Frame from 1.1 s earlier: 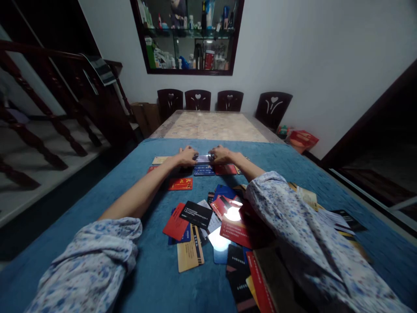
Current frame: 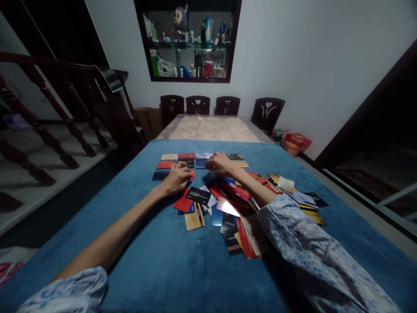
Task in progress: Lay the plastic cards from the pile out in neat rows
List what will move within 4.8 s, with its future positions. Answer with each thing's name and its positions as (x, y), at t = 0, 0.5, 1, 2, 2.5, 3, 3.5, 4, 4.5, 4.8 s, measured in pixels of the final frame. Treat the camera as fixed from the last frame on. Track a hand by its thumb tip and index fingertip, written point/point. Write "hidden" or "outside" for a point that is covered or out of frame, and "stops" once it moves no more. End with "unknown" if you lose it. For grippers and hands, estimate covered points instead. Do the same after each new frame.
black card with white text: (199, 196) (199, 195) (196, 194) (195, 190) (196, 184) (196, 183) (197, 184) (196, 187) stops
left hand: (190, 179)/(193, 181) (189, 193)/(195, 191) (188, 198)/(195, 192) (185, 188)/(188, 191) (182, 186)/(189, 188) (183, 189)/(188, 191) (183, 184)/(188, 185) (188, 188)/(191, 188) (181, 188)/(187, 183) (182, 191)/(188, 180)
right hand: (210, 168)/(208, 170) (204, 189)/(201, 185) (200, 203)/(199, 192) (206, 192)/(201, 190) (203, 184)/(202, 184) (201, 182)/(200, 181) (197, 181)/(196, 180) (195, 187)/(194, 185) (201, 186)/(196, 180) (202, 191)/(196, 179)

